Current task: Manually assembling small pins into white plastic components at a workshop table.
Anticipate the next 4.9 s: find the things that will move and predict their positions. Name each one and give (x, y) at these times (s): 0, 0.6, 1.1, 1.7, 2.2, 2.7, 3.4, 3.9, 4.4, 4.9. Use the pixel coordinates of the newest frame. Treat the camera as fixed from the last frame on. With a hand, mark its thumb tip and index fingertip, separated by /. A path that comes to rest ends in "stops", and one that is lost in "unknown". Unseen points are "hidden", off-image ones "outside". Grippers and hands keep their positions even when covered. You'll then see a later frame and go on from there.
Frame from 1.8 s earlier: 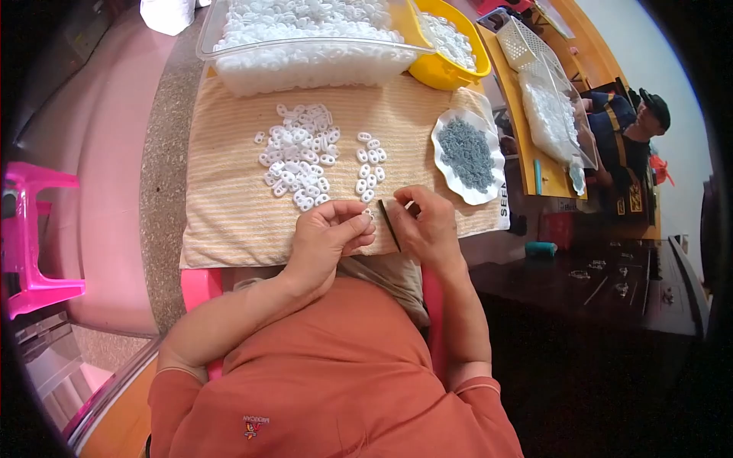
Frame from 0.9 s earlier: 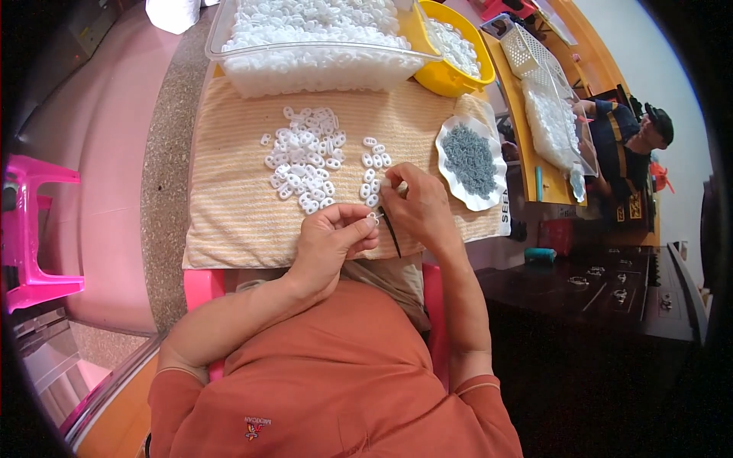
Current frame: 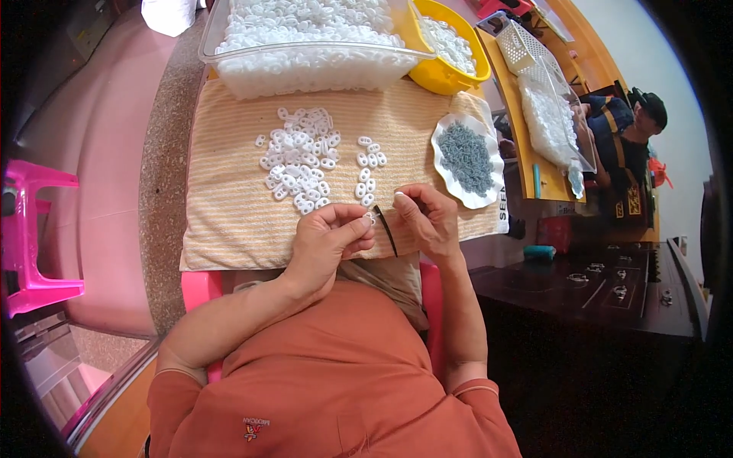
small white plastic insert: (370, 218) (370, 218) (372, 220) (373, 221) (374, 224) (375, 225) (376, 226) (378, 230) (380, 231) hidden
white oval two-hole plastic shell: (399, 196) (390, 209) (388, 213) (385, 217) (381, 221) (380, 222) (382, 224) (384, 228) (385, 229) (385, 236)
right hand: (398, 199)/(396, 196) (390, 218)/(386, 198) (391, 221)/(386, 202) (389, 224)/(383, 204) (386, 230)/(378, 210) (386, 232)/(378, 212) (388, 232)/(380, 213) (389, 237)/(380, 217) (390, 237)/(380, 218) (383, 246)/(377, 227)

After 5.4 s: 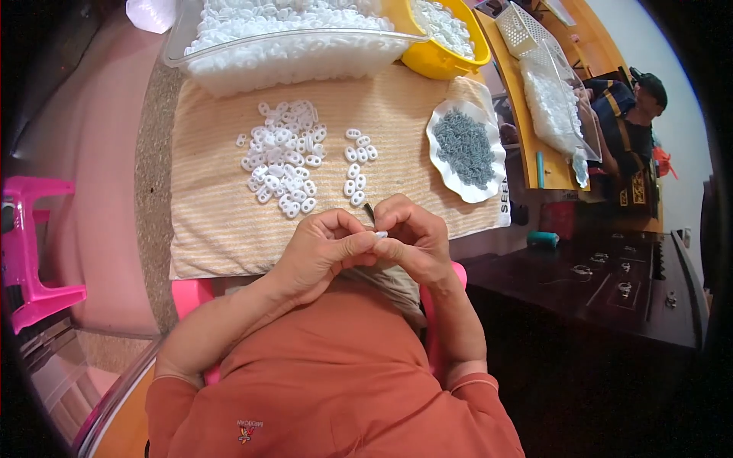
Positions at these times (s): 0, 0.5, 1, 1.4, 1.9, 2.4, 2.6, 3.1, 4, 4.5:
left hand: (367, 235)/(364, 234) (367, 235)/(368, 234) (370, 229)/(367, 230) (367, 228)/(365, 229) (309, 180)/(308, 173) (279, 160)/(273, 150) (282, 160)/(276, 151) (293, 165)/(291, 160) (299, 167)/(300, 162) (305, 171)/(304, 164)
right hand: (376, 243)/(379, 229) (440, 160)/(437, 154) (405, 148)/(402, 137) (378, 165)/(374, 154) (373, 193)/(370, 184) (332, 163)/(327, 152) (330, 160)/(330, 155) (335, 164)/(332, 157) (357, 194)/(354, 183) (336, 218)/(328, 207)

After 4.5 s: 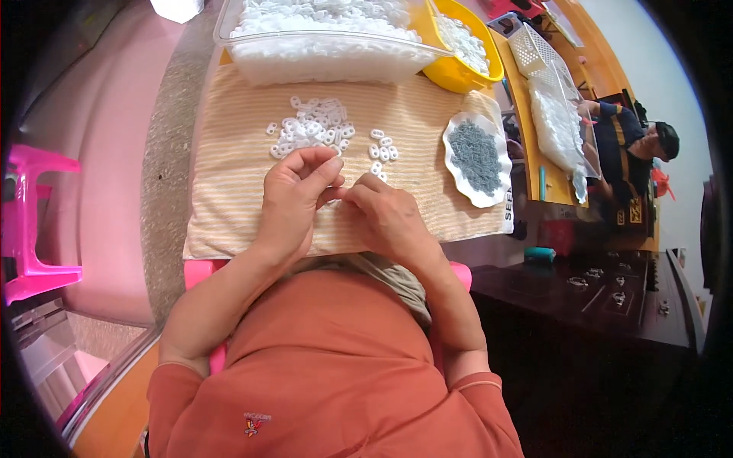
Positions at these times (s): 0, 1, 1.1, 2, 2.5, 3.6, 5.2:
left hand: (335, 161)/(334, 155) (376, 212)/(380, 201) (377, 211)/(383, 199) (376, 211)/(379, 204) stops
right hand: (356, 211)/(349, 201) (402, 193)/(401, 189) (420, 188)/(423, 178) (425, 185)/(422, 179) (394, 205)/(390, 201) (391, 211)/(384, 210) (388, 217)/(381, 205)

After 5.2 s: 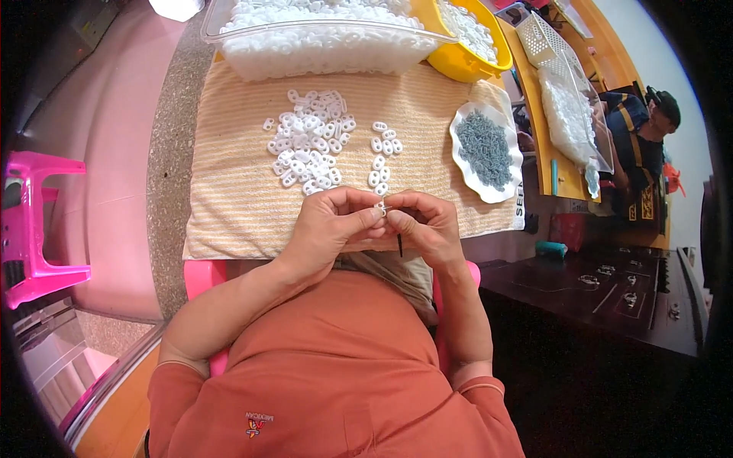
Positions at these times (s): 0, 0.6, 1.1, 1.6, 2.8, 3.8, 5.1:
small white plastic insert: (381, 210) (373, 198) (365, 190) hidden (367, 193) hidden hidden
white oval two-hole plastic shell: (385, 174) (385, 174) (383, 173) (396, 177) (409, 177) (407, 171) (403, 183)
left hand: (376, 210)/(380, 202) (369, 201)/(371, 194) (361, 192)/(364, 185) unknown
right hand: (391, 214)/(384, 202) (403, 191)/(402, 180) (392, 181)/(392, 166) (399, 179)/(400, 170) (406, 183)/(404, 168) (409, 176)/(407, 166) (402, 193)/(403, 175)

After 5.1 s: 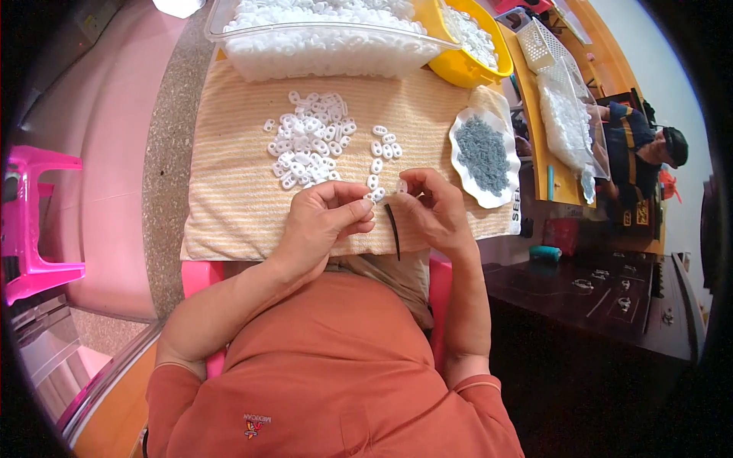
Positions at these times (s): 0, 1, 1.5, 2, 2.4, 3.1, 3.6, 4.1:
white oval two-hole plastic shell: (402, 187) (388, 200) (388, 203) (383, 204) (382, 206) (385, 208) (387, 213) (386, 221)
right hand: (401, 196)/(403, 179) (391, 210)/(383, 191) (391, 211)/(383, 191) (386, 214)/(380, 193) (385, 217)/(377, 197) (390, 219)/(381, 198) (391, 224)/(381, 203) (388, 235)/(381, 213)

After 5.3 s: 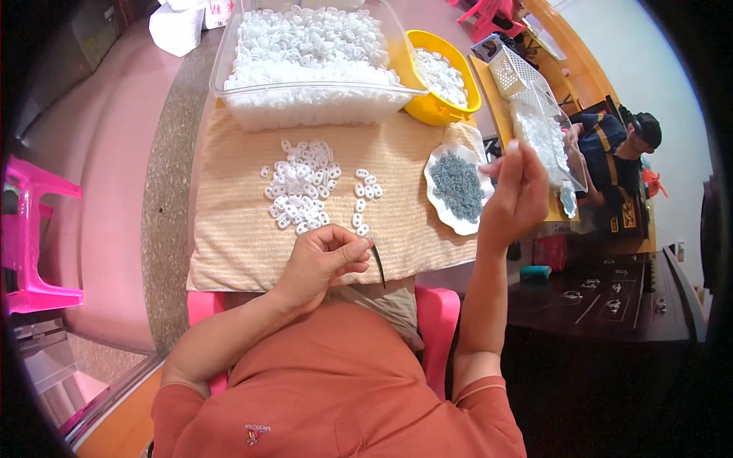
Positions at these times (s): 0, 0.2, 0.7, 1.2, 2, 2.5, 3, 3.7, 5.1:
small white plastic insert: hidden hidden hidden hidden hidden (355, 219) (353, 234) (355, 235) (362, 243)
left hand: (361, 242)/(362, 245) (363, 245)/(362, 248) (355, 233)/(354, 237) (343, 223)/(343, 226) (371, 258)/(366, 255) (352, 232)/(351, 230) (349, 234)/(350, 227) (348, 234)/(351, 227) (354, 242)/(355, 234)
right hand: (508, 150)/(513, 140) (487, 97)/(488, 92) (402, 188)/(404, 180) (380, 209)/(381, 199) (339, 193)/(336, 183) (360, 215)/(357, 207) (361, 241)/(352, 228) (405, 225)/(410, 214) (442, 221)/(448, 213)

